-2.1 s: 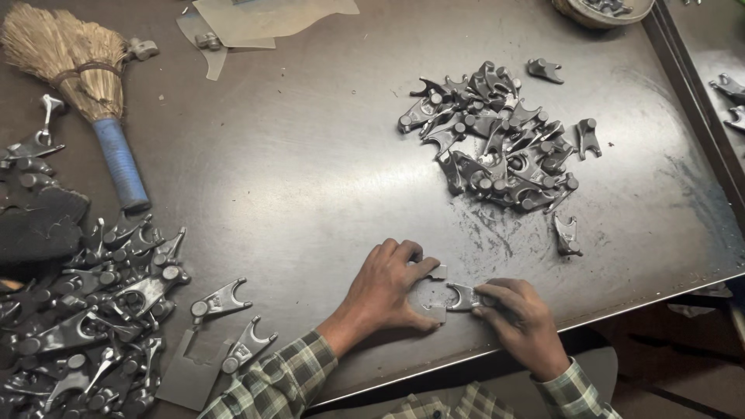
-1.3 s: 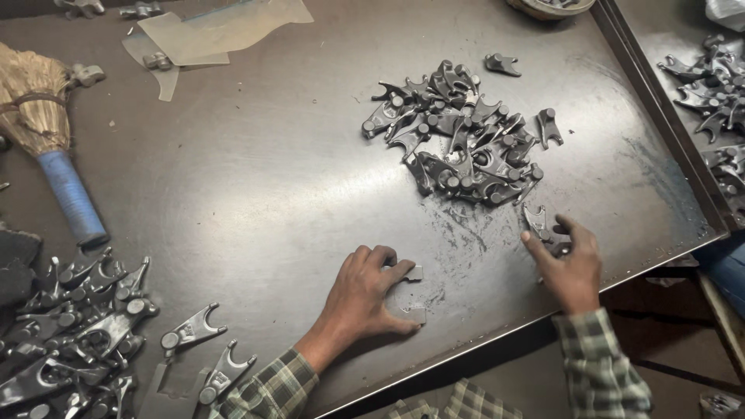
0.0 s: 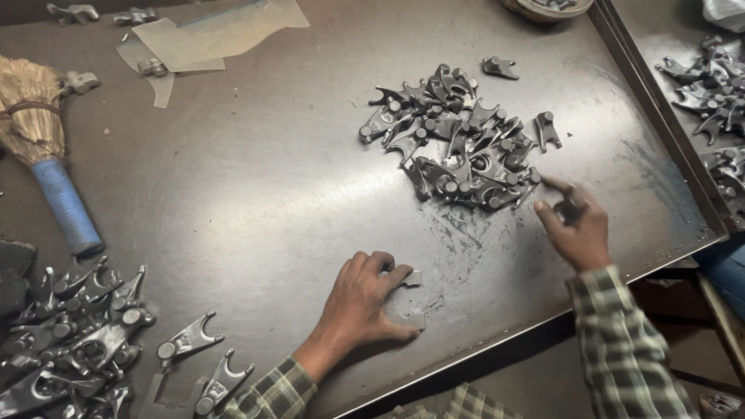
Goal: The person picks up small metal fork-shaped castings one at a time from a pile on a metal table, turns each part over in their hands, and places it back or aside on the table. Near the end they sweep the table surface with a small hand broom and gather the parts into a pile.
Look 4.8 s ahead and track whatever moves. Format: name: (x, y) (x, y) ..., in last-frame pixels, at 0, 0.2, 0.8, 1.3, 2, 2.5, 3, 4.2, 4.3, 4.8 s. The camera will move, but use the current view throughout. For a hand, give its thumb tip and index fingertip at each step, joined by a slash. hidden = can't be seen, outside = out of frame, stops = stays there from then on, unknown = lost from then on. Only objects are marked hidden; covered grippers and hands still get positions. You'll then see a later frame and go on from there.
flat notched metal gauge plate: (405, 299) (405, 307) (403, 306) (397, 304) (377, 302) (363, 310) (355, 307) (347, 276) stops
metal fork casting: (526, 185) (529, 195) (454, 298) (430, 305) hidden hidden hidden hidden hidden hidden
metal fork casting: hidden hidden hidden hidden hidden hidden hidden (377, 276) (371, 274) (469, 241)
left hand: (413, 334)/(404, 271) (412, 344)/(405, 280) (412, 341)/(403, 278) (400, 334)/(398, 270) (381, 338)/(381, 272) (366, 344)/(364, 277) (359, 343)/(356, 274) (350, 311)/(352, 245) (349, 309)/(351, 243) (349, 304)/(350, 242)
right hand: (538, 208)/(547, 186) (526, 207)/(530, 188) (457, 309)/(455, 286) (465, 323)/(448, 293) (405, 186)/(427, 143) (309, 154)/(328, 145) (413, 284)/(378, 261) (388, 290)/(382, 271) (383, 287)/(376, 268) (448, 228)/(448, 220)

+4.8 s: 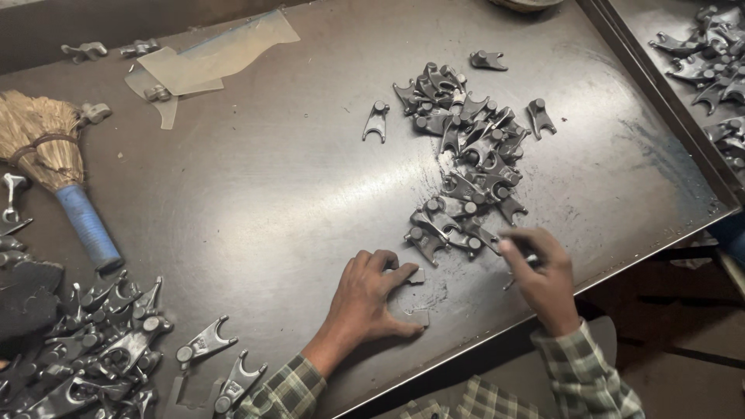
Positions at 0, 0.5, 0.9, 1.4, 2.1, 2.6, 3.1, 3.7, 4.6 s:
flat notched metal gauge plate: (409, 299) (408, 297) (413, 297) (415, 298) (420, 298) (426, 299) (433, 298) (429, 307) (424, 303)
metal fork casting: (484, 237) (515, 250) (462, 296) (448, 295) (526, 260) hidden hidden hidden hidden
metal fork casting: (460, 239) (460, 239) (460, 239) (460, 239) (460, 239) (469, 293) (498, 298) hidden hidden
metal fork casting: (425, 243) (425, 243) (425, 243) (425, 243) (425, 243) (425, 243) (425, 243) (425, 243) (483, 296)
left hand: (417, 331)/(410, 269) (417, 329)/(412, 268) (420, 331)/(414, 269) (425, 333)/(417, 270) (429, 331)/(421, 270) (435, 332)/(426, 271) (440, 329)/(433, 266) (438, 337)/(431, 272) (436, 336)/(422, 273)
right hand: (504, 247)/(502, 238) (502, 262)/(503, 240) (478, 308)/(472, 279) (464, 308)/(458, 284) (493, 265)/(506, 252) (482, 305)/(479, 281) (500, 316)/(490, 290) (519, 239)/(521, 214) (495, 297)/(505, 286)

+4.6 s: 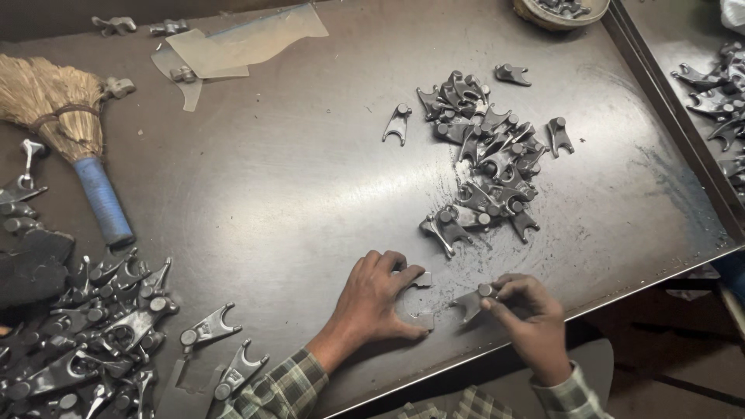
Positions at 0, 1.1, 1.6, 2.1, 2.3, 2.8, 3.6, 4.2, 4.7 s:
flat notched metal gauge plate: (414, 301) (421, 301) (424, 301) (429, 302) (432, 302) (435, 303) (439, 304) (442, 304) (445, 306)
metal fork casting: (474, 301) (481, 262) hidden hidden hidden hidden hidden hidden hidden
metal fork casting: (439, 235) (444, 235) (462, 284) (460, 302) (458, 301) (480, 251) (502, 315) hidden hidden
metal fork casting: (452, 228) (452, 228) (452, 228) (452, 228) (452, 228) (475, 231) (475, 306) (547, 281) hidden
metal fork casting: hidden hidden hidden hidden hidden hidden (502, 252) (502, 252) (493, 292)
left hand: (423, 335)/(416, 272) (428, 334)/(424, 272) (431, 335)/(427, 274) (437, 335)/(431, 273) (440, 334)/(434, 273) (444, 337)/(437, 275) (450, 338)/(441, 276) (452, 337)/(444, 276) (456, 339)/(447, 277)
right hand: (486, 302)/(497, 292) (462, 258)/(468, 252) (481, 294)/(471, 268) (470, 317)/(472, 293) (475, 318)/(473, 292) (488, 258)/(469, 228) (486, 317)/(483, 290) (520, 287)/(526, 269) (504, 302)/(504, 278)

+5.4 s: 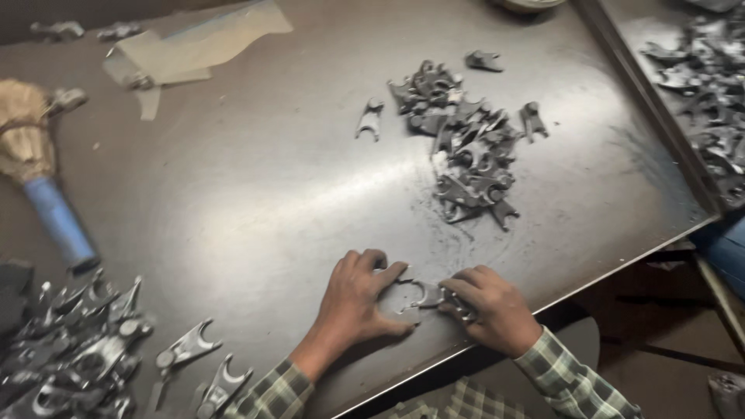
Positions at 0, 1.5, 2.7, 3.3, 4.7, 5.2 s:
metal fork casting: hidden hidden (437, 238) (432, 237) (474, 250) (461, 294)
metal fork casting: hidden hidden (473, 243) hidden (460, 229) (442, 289)
right hand: (449, 307)/(447, 283) (416, 171)/(444, 136) (423, 314)/(421, 288) (442, 248)/(414, 228) (471, 249)/(457, 223) (471, 296)/(446, 265)

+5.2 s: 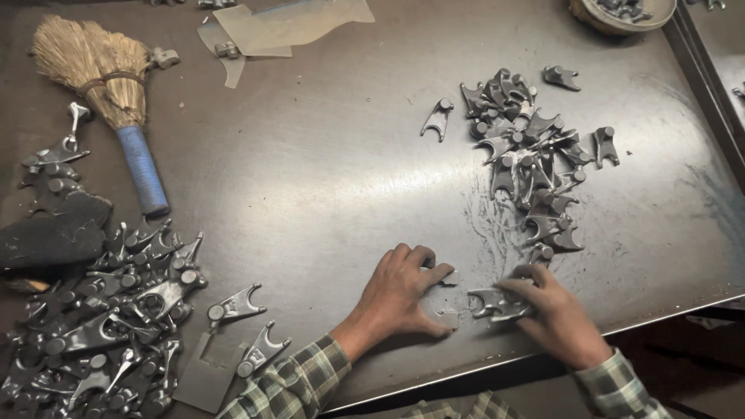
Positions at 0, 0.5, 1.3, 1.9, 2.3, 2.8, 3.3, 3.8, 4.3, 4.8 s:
flat notched metal gauge plate: (438, 300) (440, 300) (439, 297) (442, 298) (440, 296) (444, 297) (448, 302) (444, 295) (443, 275) (449, 304)
metal fork casting: (508, 311) (488, 318) (520, 317) (556, 287) (521, 315) (482, 323) hidden hidden hidden hidden
metal fork casting: (489, 301) (472, 301) (492, 300) hidden hidden hidden hidden hidden hidden hidden
metal fork casting: (539, 257) (539, 257) (539, 257) (538, 264) (491, 304) (471, 300) hidden hidden hidden hidden
left hand: (446, 331)/(445, 272) (448, 334)/(447, 271) (446, 332)/(446, 271) (448, 332)/(449, 270) (447, 334)/(446, 269) (447, 332)/(452, 269) (448, 337)/(454, 271) (441, 326)/(448, 269) (441, 279)/(445, 257) (457, 338)/(457, 267)
right hand: (517, 315)/(498, 279) (498, 321)/(475, 284) (512, 313)/(502, 288) (547, 282)/(534, 254) (505, 319)/(504, 291) (502, 324)/(475, 286) outside (554, 103)/(578, 76) (453, 27)/(494, 41) (408, 165)/(430, 127)

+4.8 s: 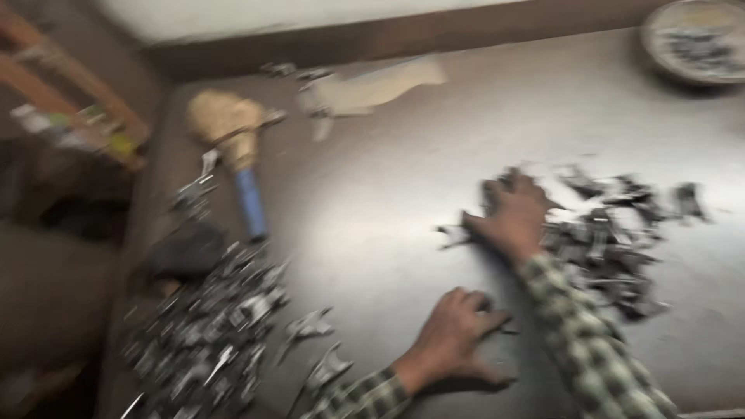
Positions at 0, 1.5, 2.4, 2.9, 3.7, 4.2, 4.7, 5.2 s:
flat notched metal gauge plate: (495, 351) (506, 369) (508, 367) (510, 364) stops
metal fork casting: hidden (540, 329) (555, 374) (547, 377) hidden hidden hidden hidden
metal fork casting: hidden (578, 322) (578, 322) (578, 322) (578, 334) (554, 375) (544, 373) (708, 415)
left hand: (501, 386)/(505, 317) (515, 411)/(510, 348) (508, 406)/(510, 331) (512, 401)/(514, 332) stops
right hand: (463, 217)/(486, 183) (553, 353)/(563, 330) (568, 395)/(576, 370) (561, 397)/(562, 369) (576, 355)/(593, 341) (569, 396)/(568, 369) (556, 391)/(553, 363) (662, 387)/(674, 405)

